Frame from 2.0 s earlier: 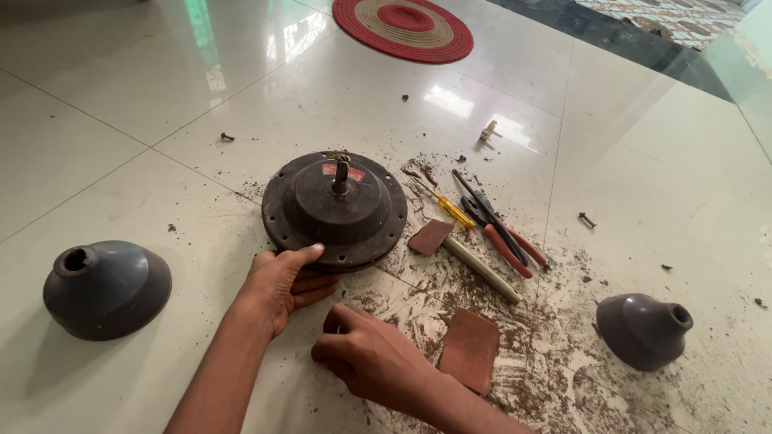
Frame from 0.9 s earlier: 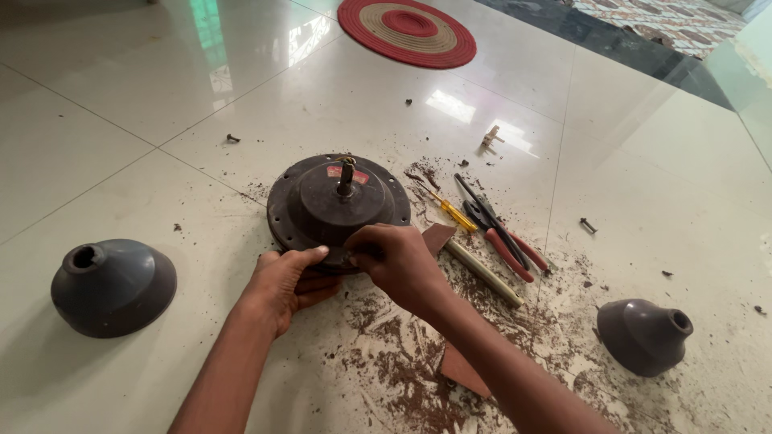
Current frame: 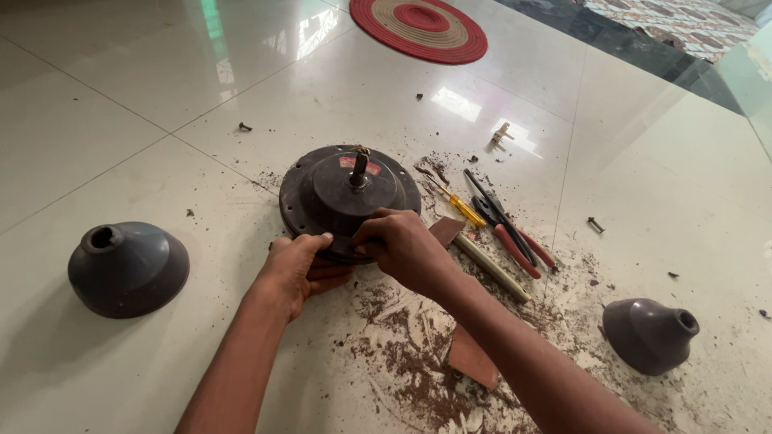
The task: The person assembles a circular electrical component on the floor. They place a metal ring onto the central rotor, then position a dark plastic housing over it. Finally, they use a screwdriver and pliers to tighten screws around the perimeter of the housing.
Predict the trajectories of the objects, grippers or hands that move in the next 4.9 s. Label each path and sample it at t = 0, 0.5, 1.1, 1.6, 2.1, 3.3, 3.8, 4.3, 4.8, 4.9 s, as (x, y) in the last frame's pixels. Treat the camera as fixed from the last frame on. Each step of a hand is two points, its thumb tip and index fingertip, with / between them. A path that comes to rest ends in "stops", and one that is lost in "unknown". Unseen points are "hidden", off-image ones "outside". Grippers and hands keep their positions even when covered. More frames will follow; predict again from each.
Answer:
left hand: (328, 235)/(339, 245) (326, 235)/(339, 245) (322, 245)/(339, 245) (327, 250)/(334, 245) (332, 248)/(327, 241) (339, 248)/(343, 243) (336, 250)/(340, 243) (337, 237)/(348, 242) stops

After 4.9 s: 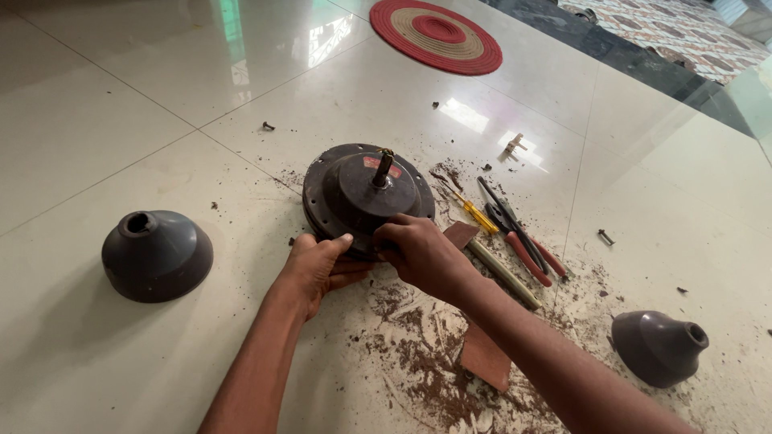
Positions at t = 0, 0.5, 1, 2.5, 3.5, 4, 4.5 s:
left hand: (350, 236)/(360, 243) (355, 241)/(342, 244) (354, 240)/(340, 240) (357, 240)/(350, 243) (353, 249)/(363, 246) stops

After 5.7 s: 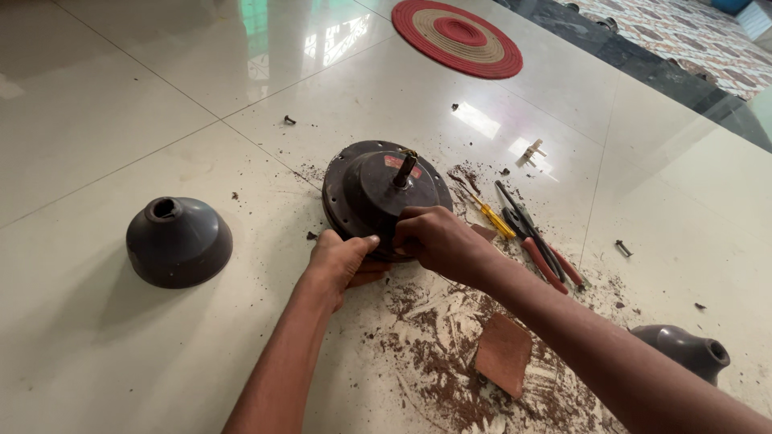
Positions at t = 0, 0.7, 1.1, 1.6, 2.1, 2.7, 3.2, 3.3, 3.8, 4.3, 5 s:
right hand: (394, 248)/(392, 246) (395, 246)/(396, 248) (396, 251)/(391, 245) (404, 248)/(397, 239) (395, 234)/(412, 248) (401, 247)/(402, 246) (400, 245)/(405, 251) (405, 248)/(403, 243) stops

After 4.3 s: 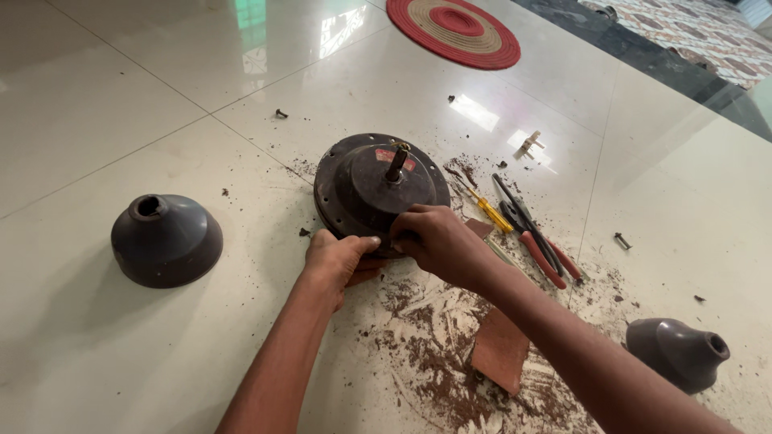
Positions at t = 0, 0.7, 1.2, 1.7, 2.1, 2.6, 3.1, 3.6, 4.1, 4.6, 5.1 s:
yellow-handled screwdriver: (484, 205) (484, 205) (484, 205) (484, 205) (484, 205) (484, 205) (484, 205) (484, 205) (484, 205) (466, 229) (448, 253)
small brown sandpaper piece: (478, 229) (478, 229) (478, 229) (478, 229) (478, 229) (478, 229) (478, 229) (478, 229) (478, 229) (486, 218) (491, 221)
left hand: (376, 240)/(371, 242) (376, 241)/(375, 244) (375, 242)/(371, 246) (373, 238)/(368, 240) (372, 234)/(371, 239) (372, 238)/(370, 243) (371, 239)/(368, 243) (369, 242)/(360, 246) (366, 247)/(362, 254) (359, 244)/(340, 247) (371, 251)/(347, 249)
right hand: (398, 244)/(395, 237) (398, 244)/(399, 239) (396, 244)/(401, 246) (394, 242)/(391, 237) (393, 242)/(397, 235) (389, 243)/(391, 241) (389, 245)/(387, 238) (394, 245)/(402, 244) (485, 230)/(487, 224) (500, 238)/(502, 239) (462, 261)/(454, 251)

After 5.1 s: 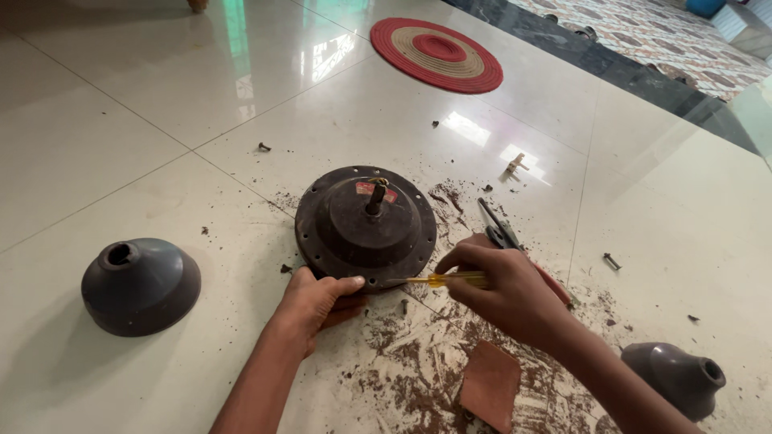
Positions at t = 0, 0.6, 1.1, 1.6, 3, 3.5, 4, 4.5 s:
yellow-handled screwdriver: (437, 280) (401, 266) (396, 242) (400, 241) (391, 249) (462, 259) (444, 279) hidden
small dark screw: (404, 306) (404, 306) (404, 306) (404, 306) (404, 306) (404, 306) (412, 302) (378, 279)
left hand: (360, 279)/(336, 277) (357, 278)/(346, 278) (346, 280)/(342, 272) (343, 281)/(351, 272) (364, 275)/(353, 276) (363, 275)/(349, 276) (364, 275)/(356, 277) (364, 274)/(349, 273)
right hand: (451, 287)/(444, 277) (401, 274)/(399, 267) (385, 259)/(389, 253) (385, 256)/(385, 258) (376, 263)/(380, 268) (456, 283)/(468, 293) (399, 303)/(412, 296) (386, 278)/(385, 263)

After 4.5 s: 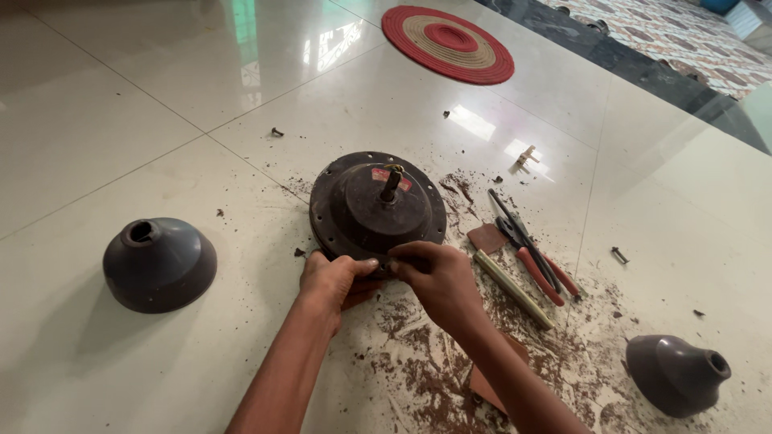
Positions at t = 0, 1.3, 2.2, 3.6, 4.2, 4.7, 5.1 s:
yellow-handled screwdriver: hidden hidden hidden (411, 225) (405, 235) (404, 230) (393, 231)
small dark screw: (387, 266) (377, 254) (382, 263) stops
left hand: (372, 262)/(357, 261) (369, 248)/(366, 247) (371, 253)/(367, 255) (369, 258)/(364, 260) stops
right hand: (394, 266)/(393, 252) (390, 252)/(382, 246) (394, 248)/(392, 249) (404, 233)/(416, 219) (392, 245)/(401, 240) (391, 238)/(396, 231) (387, 245)/(386, 240)

